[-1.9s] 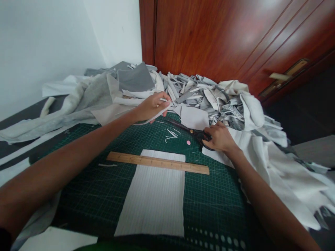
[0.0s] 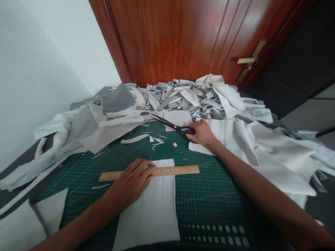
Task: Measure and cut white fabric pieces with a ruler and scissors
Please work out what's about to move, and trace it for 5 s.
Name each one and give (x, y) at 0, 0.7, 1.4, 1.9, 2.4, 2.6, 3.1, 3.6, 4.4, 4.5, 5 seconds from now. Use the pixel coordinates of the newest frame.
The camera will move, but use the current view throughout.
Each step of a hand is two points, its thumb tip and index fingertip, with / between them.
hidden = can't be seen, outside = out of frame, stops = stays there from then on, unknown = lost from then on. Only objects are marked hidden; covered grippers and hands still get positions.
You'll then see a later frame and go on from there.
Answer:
black tailor's scissors: (176, 127) (177, 125) (184, 127) (180, 130) stops
wooden ruler: (150, 172) (150, 164) (151, 164) (150, 164) stops
white ribbed fabric piece: (148, 202) (150, 190) stops
pink tailor's chalk: (175, 144) (175, 144) (175, 144) (175, 144) (175, 144) (174, 146) (147, 151) (143, 149) (133, 163) stops
left hand: (150, 175)/(155, 171) (151, 166)/(155, 160) (137, 178)/(146, 166) (140, 181)/(146, 167) (143, 186)/(145, 167) stops
right hand: (186, 133)/(190, 133) (186, 132)/(191, 132) (194, 130)/(199, 126) (183, 136)/(184, 135) (176, 146)/(175, 146) (174, 147)/(172, 146) (146, 154)/(146, 155) (139, 151)/(141, 151) (132, 164)/(131, 166) (133, 164)/(131, 166) (137, 164)/(135, 166)

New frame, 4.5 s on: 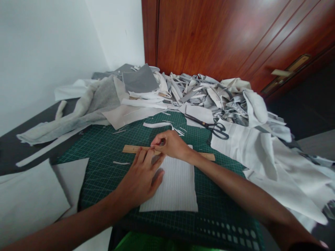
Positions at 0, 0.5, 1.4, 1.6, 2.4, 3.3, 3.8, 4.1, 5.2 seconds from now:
black tailor's scissors: (207, 125) (207, 125) (207, 125) (207, 125) (207, 125) (207, 125) (206, 124) (205, 124) (233, 160)
wooden ruler: (169, 153) (169, 153) (169, 152) (169, 152) (169, 152) (171, 152) (173, 156) (177, 156) (177, 156)
pink tailor's chalk: (153, 146) (154, 147) (159, 145) (155, 145) (172, 147) (198, 146) (194, 126) stops
left hand: (162, 170)/(166, 156) (162, 170)/(165, 155) (162, 169)/(165, 155) (162, 170)/(165, 155) (162, 169)/(166, 152) (161, 168)/(166, 153) (158, 161)/(165, 154) (173, 147)/(176, 142) (192, 148)/(187, 150)
right hand: (153, 147)/(151, 148) (157, 148)/(155, 149) (160, 147)/(159, 150) (156, 147)/(155, 149) (171, 149)/(172, 151) (197, 145)/(198, 145) (218, 127)/(215, 124) (218, 128)/(216, 125) (244, 168)/(238, 158)

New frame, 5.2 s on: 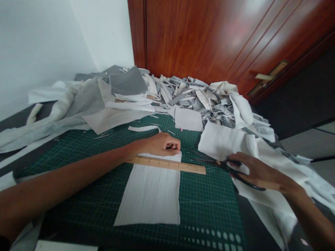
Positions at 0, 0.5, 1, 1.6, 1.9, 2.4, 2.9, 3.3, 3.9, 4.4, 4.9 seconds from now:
black tailor's scissors: (221, 163) (201, 163) (195, 160) stops
right hand: (231, 171)/(226, 161) (214, 169)/(211, 162) (209, 167)/(209, 162) (207, 169)/(207, 161) (207, 169)/(207, 162) (206, 168)/(207, 161) (205, 166)/(209, 163) (204, 166)/(209, 162) (205, 167)/(212, 164) (205, 165)/(213, 163) (206, 164)/(215, 161)

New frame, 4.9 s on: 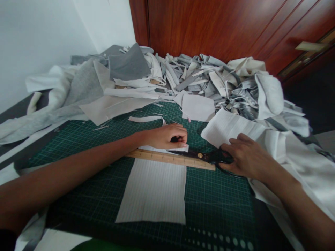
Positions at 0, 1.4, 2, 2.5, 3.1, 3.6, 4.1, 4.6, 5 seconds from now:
black tailor's scissors: (202, 156) (203, 156) (202, 156) (202, 156) (198, 157) (190, 153) stops
right hand: (216, 160)/(227, 158) (216, 161)/(228, 160) (216, 161)/(228, 159) (216, 160)/(229, 160) (212, 162)/(220, 160) (203, 158)/(210, 154) (202, 157)/(210, 153) stops

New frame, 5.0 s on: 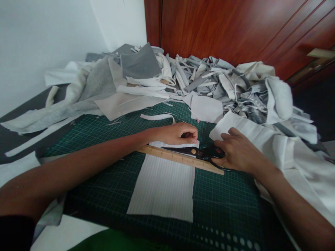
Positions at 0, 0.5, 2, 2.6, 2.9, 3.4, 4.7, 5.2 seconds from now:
black tailor's scissors: (196, 152) (195, 152) (186, 150) (185, 150) (185, 150) (186, 150) (185, 151) (182, 149)
narrow white fabric strip: (174, 145) (174, 144) (174, 142) (174, 141) (174, 141) (174, 141) (174, 138) (174, 136)
left hand: (198, 143)/(191, 144) (198, 140)/(192, 142) (198, 134)/(192, 137) (198, 133)/(193, 135) (198, 133)/(192, 135) (198, 133)/(192, 136) (198, 130)/(193, 133) (196, 128)/(193, 132)
right hand: (208, 155)/(220, 154) (207, 154)/(220, 154) (199, 154)/(208, 151) (199, 155)/(209, 151) (200, 155)/(209, 154) (199, 155)/(209, 155) (199, 155)/(210, 156) (196, 154)/(206, 155)

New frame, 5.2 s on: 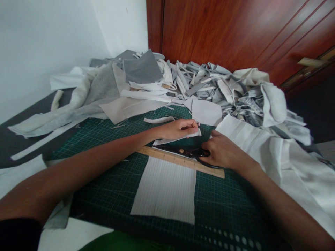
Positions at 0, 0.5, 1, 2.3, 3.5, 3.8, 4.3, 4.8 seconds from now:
black tailor's scissors: (184, 151) (184, 152) (189, 150) (202, 128) stops
wooden ruler: (178, 160) (178, 160) (178, 160) (190, 163) (191, 164) (192, 162) (191, 155) (190, 157)
white ribbed fabric piece: (167, 184) (167, 184) (167, 184) (167, 184) (167, 184) (169, 173) (172, 163) (171, 165)
narrow white fabric strip: (177, 139) (179, 136) (170, 133) (166, 118) stops
left hand: (198, 131)/(195, 135) (199, 127)/(194, 131) (198, 115)/(189, 118) (162, 135)/(159, 139) (170, 145)/(164, 148) (165, 139)/(161, 142) (166, 138)/(167, 133) (168, 152)/(175, 139)
right hand: (198, 156)/(207, 157) (199, 156)/(209, 158) (204, 153)/(213, 152) (213, 135)/(219, 137) (213, 135)/(220, 137) (213, 135)/(220, 137) (213, 135)/(222, 138) (214, 135)/(223, 138)

